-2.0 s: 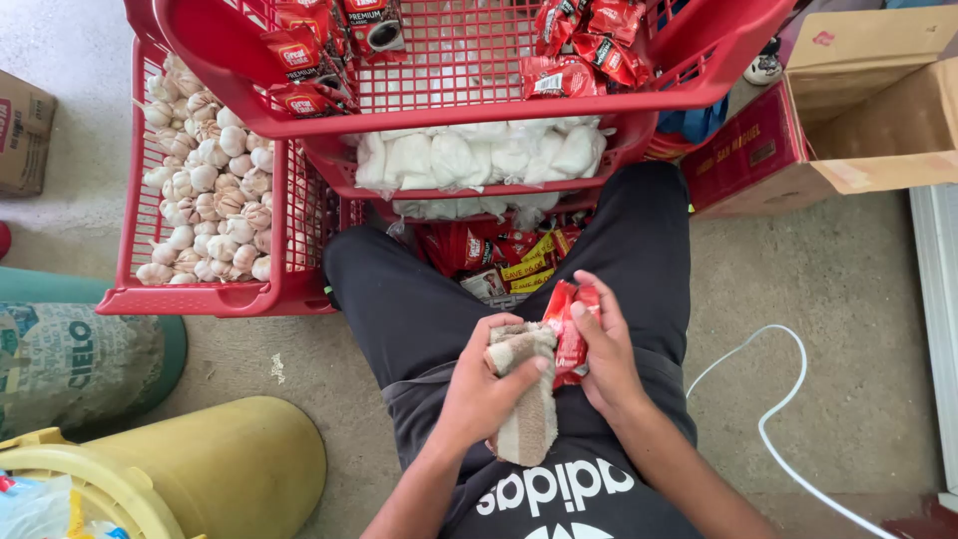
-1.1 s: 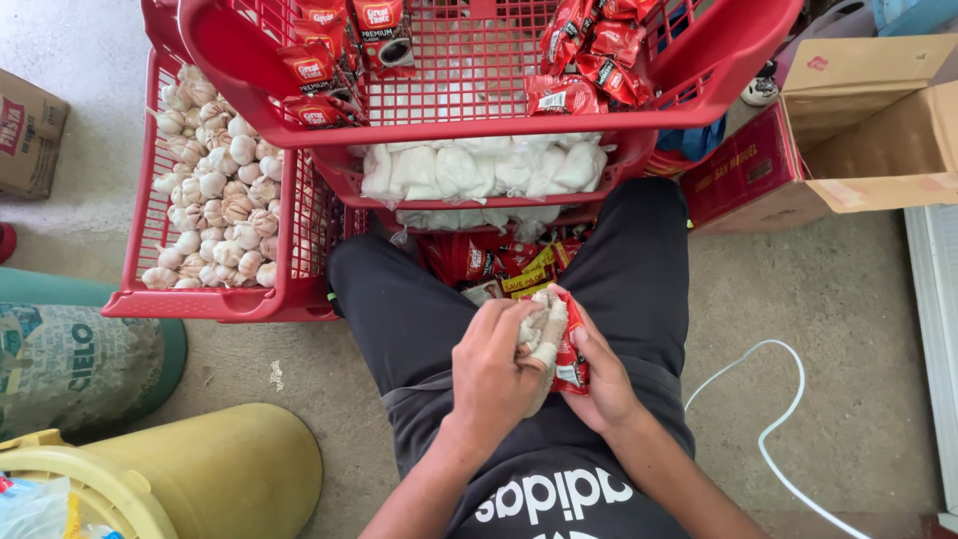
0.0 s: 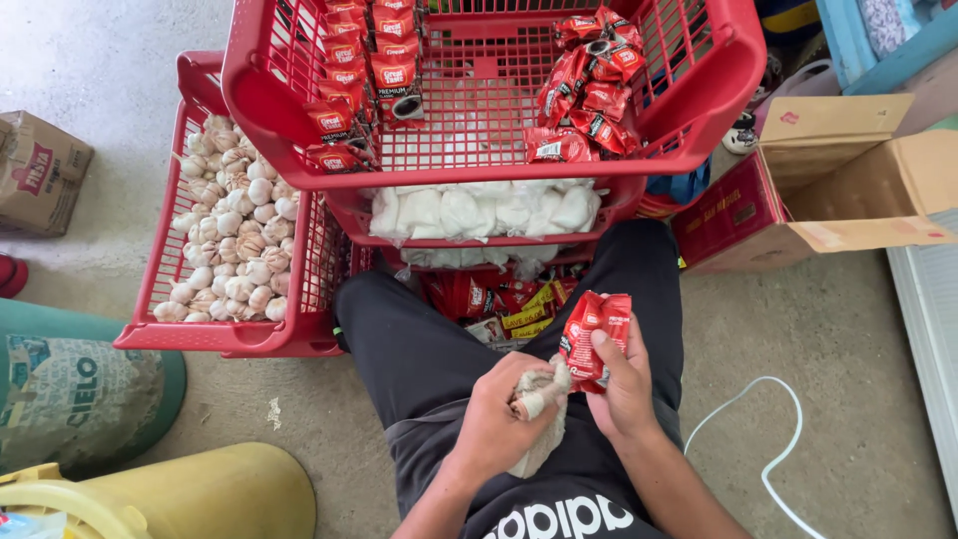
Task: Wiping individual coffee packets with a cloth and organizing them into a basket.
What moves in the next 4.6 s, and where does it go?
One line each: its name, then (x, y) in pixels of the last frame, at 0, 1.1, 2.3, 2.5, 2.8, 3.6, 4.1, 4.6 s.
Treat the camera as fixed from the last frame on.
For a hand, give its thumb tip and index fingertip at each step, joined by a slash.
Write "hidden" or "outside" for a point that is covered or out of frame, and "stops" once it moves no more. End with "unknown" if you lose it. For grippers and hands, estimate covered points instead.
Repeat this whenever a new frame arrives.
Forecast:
beige striped cloth: (542, 407) (546, 437) (548, 422) (558, 431) (556, 427) (555, 423) (522, 392) (526, 403)
red coffee packet: (594, 340) (600, 341) (593, 345) (608, 340) (604, 341) (596, 338) (583, 363) (575, 358)
left hand: (556, 405)/(554, 374) (561, 405)/(572, 386) (554, 396)/(551, 361) (562, 398)/(554, 375) (558, 384)/(546, 362) (557, 382)/(545, 359) (523, 363)/(515, 334) (529, 364)/(516, 341)
right hand: (597, 339)/(601, 300) (636, 325)/(602, 305) (631, 335)/(596, 321) (650, 337)/(617, 316) (645, 343)/(608, 327) (634, 338)/(597, 323) (618, 338)/(576, 336) (600, 348)/(565, 321)

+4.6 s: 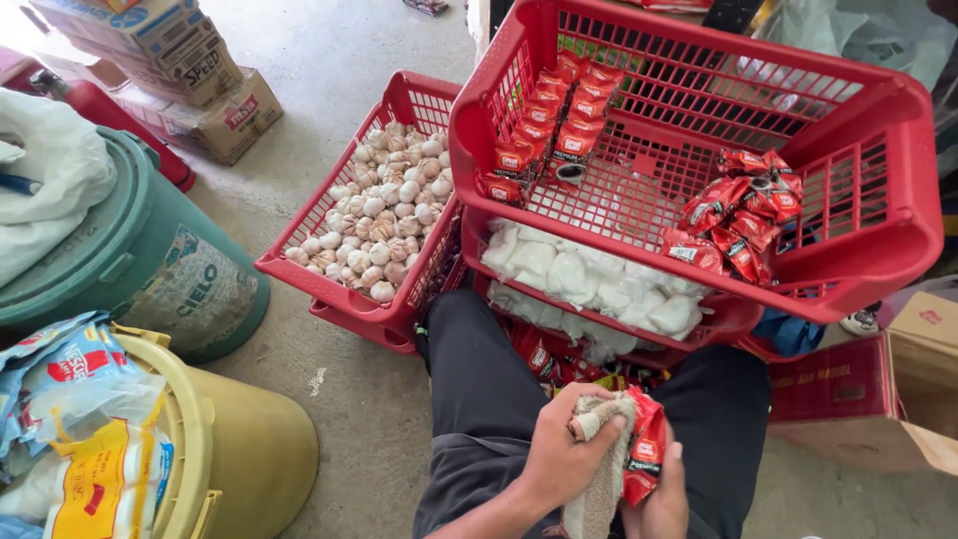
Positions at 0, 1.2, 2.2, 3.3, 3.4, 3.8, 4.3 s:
beige striped cloth: (599, 461) (599, 457) (629, 470) (611, 456) (624, 458) (583, 439) (601, 438)
red coffee packet: (644, 446) (638, 441) (628, 428) (629, 463) (631, 432) (624, 441) (620, 444)
left hand: (615, 427)/(609, 400) (616, 440)/(612, 411) (640, 459)/(637, 444) (621, 440)/(623, 412) (632, 457)/(632, 433) (596, 404)/(591, 378) (618, 430)/(613, 406)
right hand: (676, 447)/(644, 406) (642, 444)/(622, 404) (653, 439)/(640, 410) (638, 440)/(620, 405) (652, 431)/(631, 400) (655, 430)/(620, 414) (648, 434)/(618, 410)

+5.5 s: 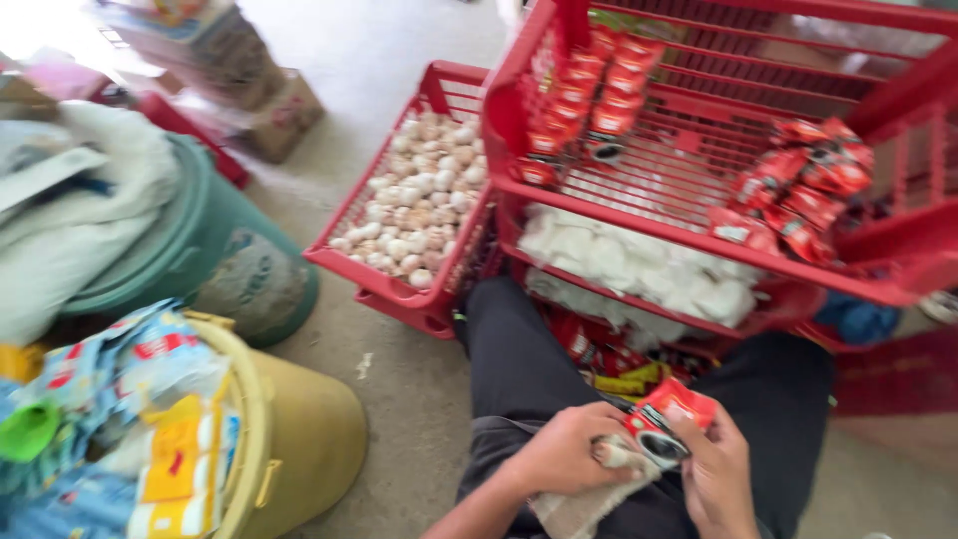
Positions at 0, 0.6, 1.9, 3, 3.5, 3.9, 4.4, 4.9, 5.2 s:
beige striped cloth: (599, 482) (592, 466) (590, 224) (607, 214) (606, 213) (606, 216) (605, 209) (606, 297) (602, 382)
red coffee packet: (666, 421) (660, 399) (603, 153) (594, 158) (592, 156) (591, 163) (587, 159) (592, 147) (592, 147)
left hand: (630, 478)/(633, 450) (622, 455)/(623, 429) (604, 172)/(592, 155) (608, 163)/(569, 156) (605, 163)/(570, 152) (603, 167)/(575, 158) (609, 164)/(596, 152) (627, 270)/(637, 245) (612, 348)/(611, 338)
right hand: (678, 420)/(678, 399) (684, 406)/(681, 384) (604, 181)/(614, 153) (601, 190)/(618, 175) (604, 192)/(619, 166) (602, 194)/(620, 178) (598, 198)/(616, 178) (643, 264)/(637, 246) (621, 356)/(620, 352)

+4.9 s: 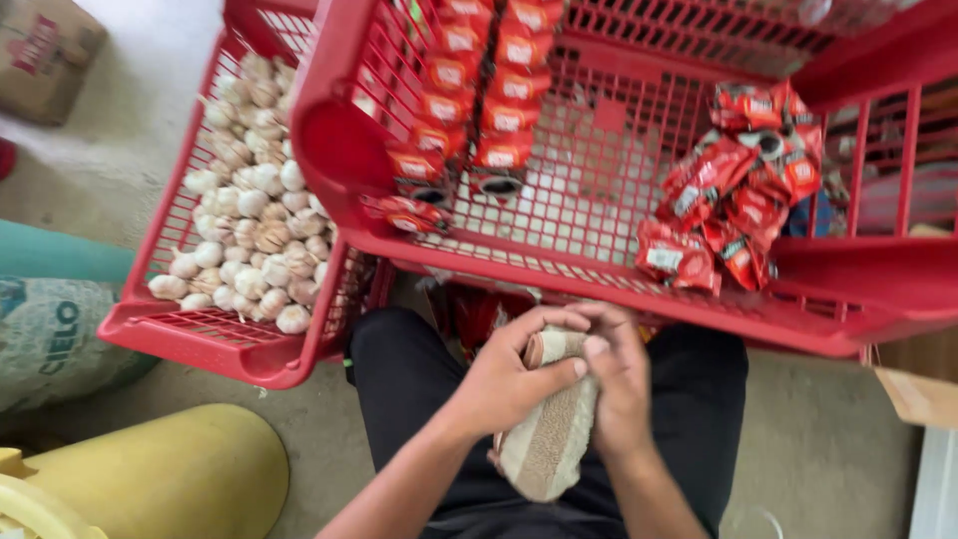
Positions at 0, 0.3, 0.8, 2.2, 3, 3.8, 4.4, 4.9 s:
beige striped cloth: (549, 412) (548, 438) (662, 307) outside outside outside outside outside
red coffee packet: (705, 178) (705, 178) (705, 178) outside outside outside outside outside
left hand: (573, 375)/(584, 332) (555, 396)/(553, 375) (663, 306)/(665, 270) outside outside outside outside outside
right hand: (593, 349)/(580, 311) (566, 403)/(563, 383) (694, 276)/(714, 239) outside outside outside outside outside/(600, 530)

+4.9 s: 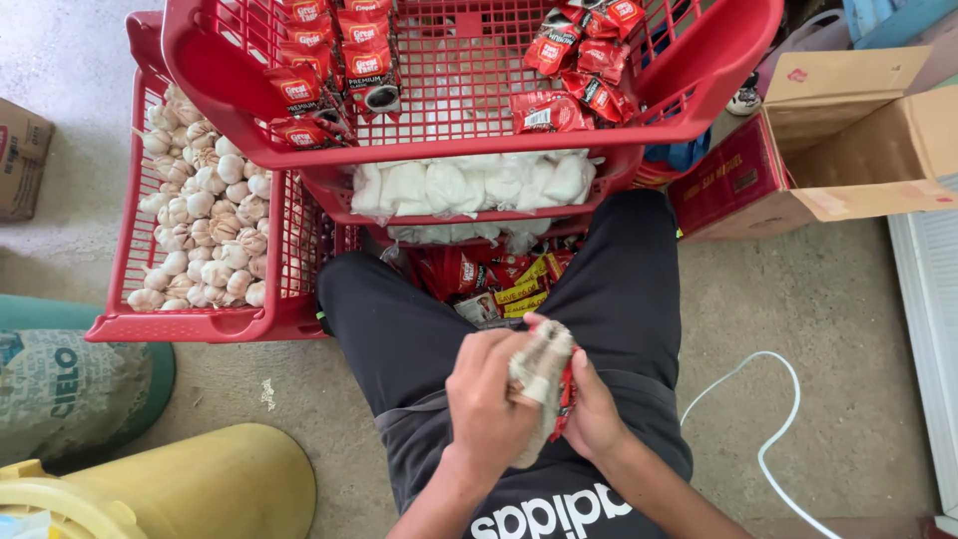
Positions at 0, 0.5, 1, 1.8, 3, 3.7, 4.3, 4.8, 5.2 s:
beige striped cloth: (540, 382) (525, 370) (533, 393) (544, 359) (529, 365) (512, 349) (506, 342) (519, 375) (520, 379)
red coffee packet: (564, 398) (573, 374) hidden hidden (577, 379) (554, 387) (557, 391) (594, 366) (584, 376)
left hand: (547, 363)/(534, 335) (485, 349)/(492, 299) (517, 372)/(517, 320) (535, 338)/(518, 319) (522, 355)/(486, 302) (502, 347)/(488, 355) (521, 362)/(512, 333) (513, 398)/(511, 380) (518, 408)/(521, 391)
right hand: (576, 349)/(529, 319) (595, 331)/(544, 321) (572, 326)/(527, 330) (577, 326)/(532, 325) (556, 370)/(541, 332) (546, 378)/(535, 328) (557, 400)/(532, 326) (558, 412)/(559, 327) (555, 404)/(540, 382)

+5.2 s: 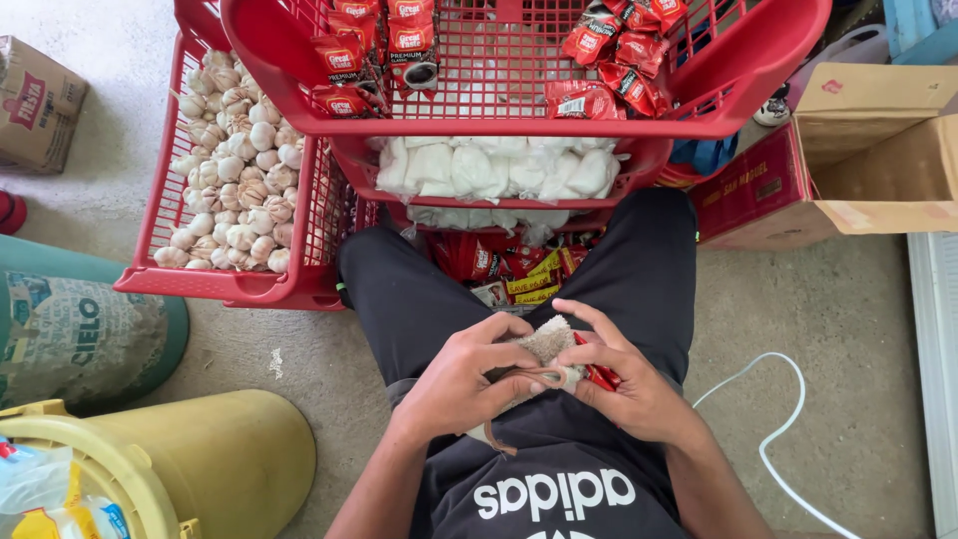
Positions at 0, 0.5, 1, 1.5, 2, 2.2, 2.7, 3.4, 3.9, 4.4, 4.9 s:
beige striped cloth: (536, 362) (566, 323) (566, 320) (551, 332) (561, 338) (545, 346) (542, 365) (545, 383) (563, 343) (558, 358) (548, 349)
red coffee packet: (599, 364) (632, 359) (631, 357) (623, 356) (599, 356) (596, 355) (584, 379) (600, 368) (579, 392) stops
left hand: (534, 389)/(538, 373) (531, 377)/(538, 344) (540, 376)/(541, 361) (516, 344)/(507, 346) (557, 368)/(547, 318) (561, 373)/(562, 337) (551, 389)/(541, 322) (577, 419)/(549, 339) (570, 344)/(551, 320) (567, 355)/(551, 336) (557, 344)/(537, 329)
right hand: (568, 390)/(555, 367) (615, 329)/(614, 314) (611, 334)/(613, 316) (585, 355)/(591, 343) (563, 368)/(568, 352) (560, 373)/(564, 357) (547, 406)/(553, 396) (594, 355)/(599, 313) (614, 331)/(578, 320) (600, 336)/(576, 325) (593, 341)/(579, 325)

